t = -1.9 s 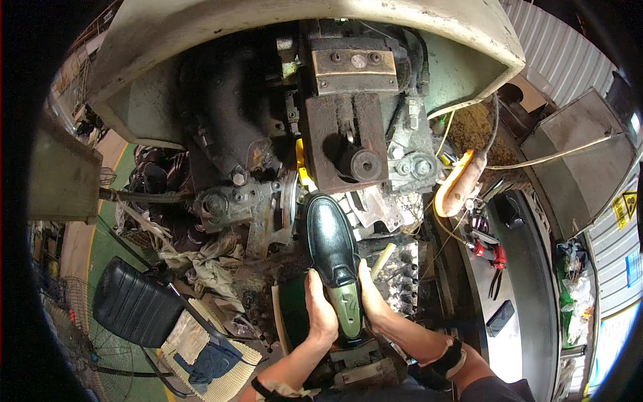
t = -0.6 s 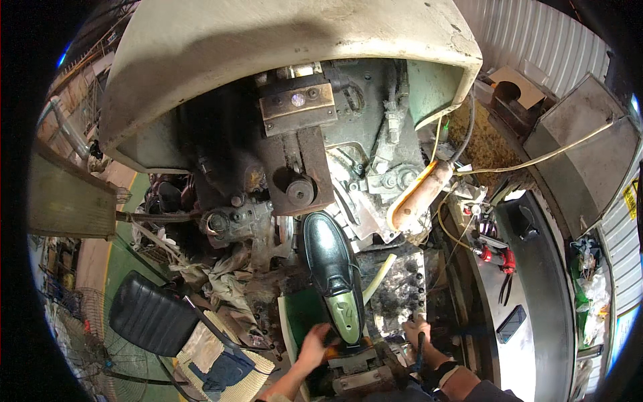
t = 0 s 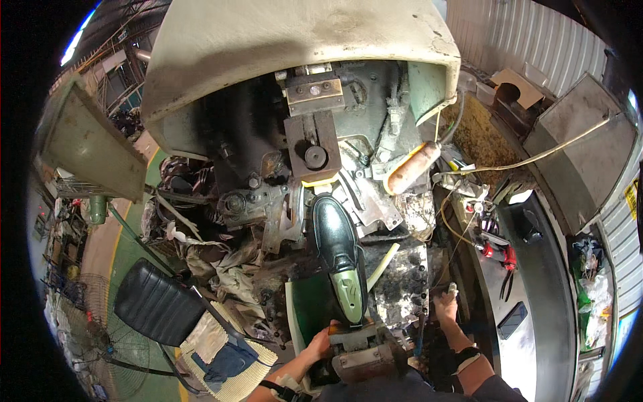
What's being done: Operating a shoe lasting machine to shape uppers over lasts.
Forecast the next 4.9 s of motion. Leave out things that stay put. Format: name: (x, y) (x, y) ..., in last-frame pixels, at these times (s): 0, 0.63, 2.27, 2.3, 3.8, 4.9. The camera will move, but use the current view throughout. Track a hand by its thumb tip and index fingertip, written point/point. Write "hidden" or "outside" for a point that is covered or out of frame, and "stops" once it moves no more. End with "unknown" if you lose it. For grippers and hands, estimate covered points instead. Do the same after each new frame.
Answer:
black loafer on green last: hidden (283, 367) (592, 373) stops
black leather shoe upper: hidden hidden (539, 237) (539, 238) (542, 376) (514, 366)
green shoe last: hidden hidden hidden hidden (534, 347) (494, 389)
left hand: (343, 344)/(340, 326) (208, 317)/(225, 302) (523, 269)/(526, 258) (527, 260)/(532, 248) (514, 374)/(518, 379) (521, 341)/(513, 341)
right hand: (433, 299)/(447, 289) (394, 362)/(402, 337) (513, 379)/(518, 374) (511, 375)/(515, 369) outside/(523, 399) (484, 396)/(499, 392)

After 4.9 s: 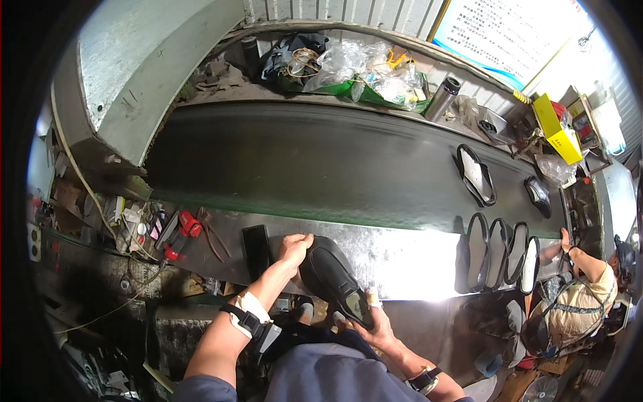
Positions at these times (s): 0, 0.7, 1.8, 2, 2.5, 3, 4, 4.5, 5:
black leather shoe upper: (332, 276) (323, 289) outside outside outside outside outside stops
green shoe last: (354, 304) (353, 318) outside outside outside outside stops
left hand: (314, 235)/(310, 242) (310, 249)/(302, 252) outside outside outside outside outside outside outside
right hand: (352, 322)/(364, 297) (366, 320)/(380, 274) outside/(161, 392) outside/(154, 397) (147, 393)/(144, 370) (146, 391)/(147, 368) (165, 343)/(164, 317) (188, 326)/(188, 308) outside

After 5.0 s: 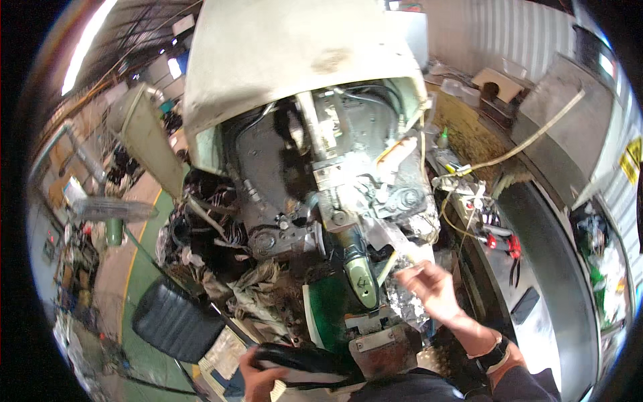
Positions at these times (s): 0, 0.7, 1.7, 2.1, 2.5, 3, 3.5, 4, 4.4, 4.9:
black loafer on green last: (301, 366) (519, 352) (587, 382) stops
black leather shoe upper: (354, 256) (354, 256) (354, 256) (354, 256) (353, 259) (348, 255) (363, 342) (508, 334) (572, 338) (579, 358)
green shoe last: (362, 281) (362, 281) (362, 281) (362, 281) (362, 275) (361, 269) (398, 359) (539, 331) (574, 339) (581, 358)
left hand: (284, 366)/(276, 348) (521, 365)/(531, 330) (476, 350)/(474, 338) (439, 369)/(439, 349) (338, 362)/(339, 352) (326, 344)/(329, 335) (349, 312)/(348, 299) (472, 305)/(471, 306) (476, 367)/(465, 358) (435, 396)/(423, 396)
right hand: (405, 282)/(404, 276) (529, 355)/(547, 320) (541, 317)/(549, 310) (444, 297)/(445, 290) (357, 294)/(382, 251) (358, 283)/(381, 245) (423, 355)/(429, 312) (520, 342)/(524, 322) (581, 346)/(581, 345) (542, 359)/(538, 357)

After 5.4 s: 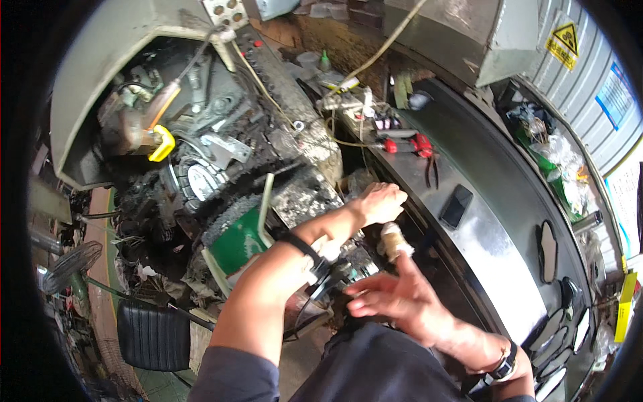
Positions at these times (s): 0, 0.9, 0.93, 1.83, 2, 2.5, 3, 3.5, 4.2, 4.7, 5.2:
black loafer on green last: (548, 334) (548, 334) (548, 334) (548, 334) (548, 334) (548, 334) (548, 334) (548, 334) (548, 334) (540, 336) (553, 264)
left hand: (401, 208)/(397, 202) (353, 180)/(353, 172) (353, 180)/(353, 171) (361, 197)/(373, 190) (360, 197)/(373, 189) (354, 215)/(375, 207) (387, 250)/(395, 234) (407, 260)/(398, 253) (407, 278)/(406, 270) (427, 258)/(425, 252) (480, 246)/(476, 239)
right hand: (373, 300)/(382, 244) outside/(285, 344) outside/(282, 347) (260, 387)/(227, 362) (260, 382)/(226, 355) (270, 355)/(246, 317) (313, 334)/(294, 276) (368, 324)/(343, 284) (505, 314)/(513, 311) (530, 340)/(550, 340) (544, 270)/(559, 251)

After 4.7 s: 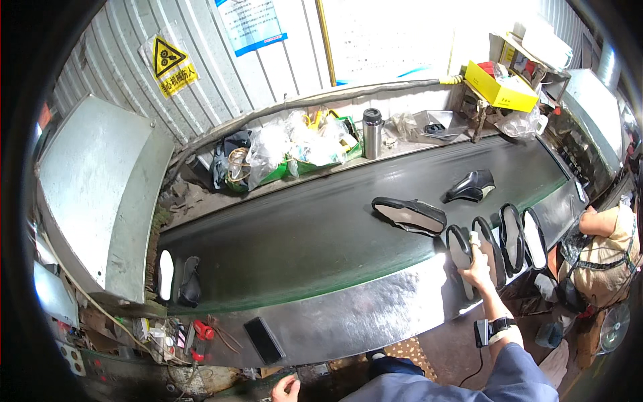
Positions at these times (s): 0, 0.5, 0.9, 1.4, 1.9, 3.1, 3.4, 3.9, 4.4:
black loafer on green last: (461, 260) (380, 233) (397, 229) stops
black loafer on green last: (489, 251) (489, 251) (488, 260) (410, 269) (293, 243) (329, 251) stops
black leather shoe upper: (189, 280) (189, 280) (189, 280) (189, 280) (235, 289) (368, 298) (376, 318) (338, 325) (352, 344)
green shoe last: (166, 274) (166, 274) (166, 274) (166, 274) hidden (290, 314) (323, 329) (352, 348) (370, 363)
left hand: (301, 383)/(297, 377) (299, 355)/(294, 348) (272, 393)/(268, 390) (245, 330)/(243, 326) (216, 277)/(217, 273) (308, 338)/(318, 330) (339, 332)/(347, 327) (307, 296)/(306, 298) (334, 315)/(320, 317)
right hand: (459, 274)/(475, 241) (384, 242)/(370, 213) (484, 244)/(499, 209) (413, 274)/(406, 243) (290, 267)/(285, 246) (400, 314)/(394, 303) (401, 332)/(400, 318) (345, 360)/(354, 341) (368, 373)/(370, 349)

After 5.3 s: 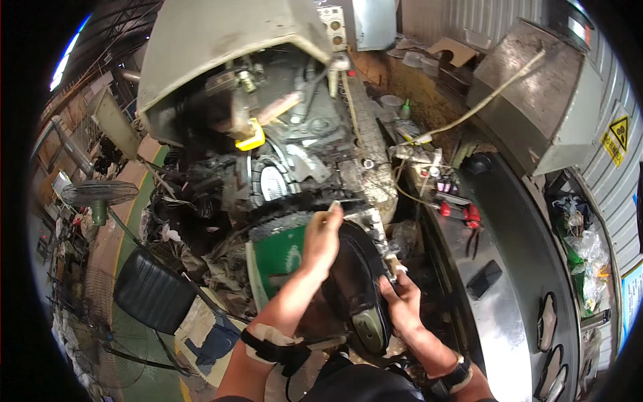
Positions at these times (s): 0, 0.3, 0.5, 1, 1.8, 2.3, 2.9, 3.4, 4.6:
black leather shoe upper: (357, 281) (280, 227) (275, 213) (274, 196) (277, 198) (280, 202) (282, 202) (283, 200) (278, 197)
green shoe last: (369, 330) (296, 267) (284, 244) (280, 222) (282, 221) (286, 223) (287, 228) (287, 228) (281, 223)
left hand: (336, 209)/(335, 218) (261, 229)/(273, 229) (264, 223)/(275, 223) (266, 211)/(271, 214) (269, 213)/(276, 215) (272, 216)/(278, 217) (274, 220)/(282, 220) (271, 216)/(281, 213) (269, 212)/(281, 211)
right hand: (382, 281)/(385, 267) (316, 232)/(320, 220) (306, 215)/(316, 205) (305, 203)/(320, 197) (306, 202)/(325, 194) (308, 203)/(328, 200) (308, 202)/(332, 195) (309, 199)/(329, 200) (304, 201)/(326, 197)

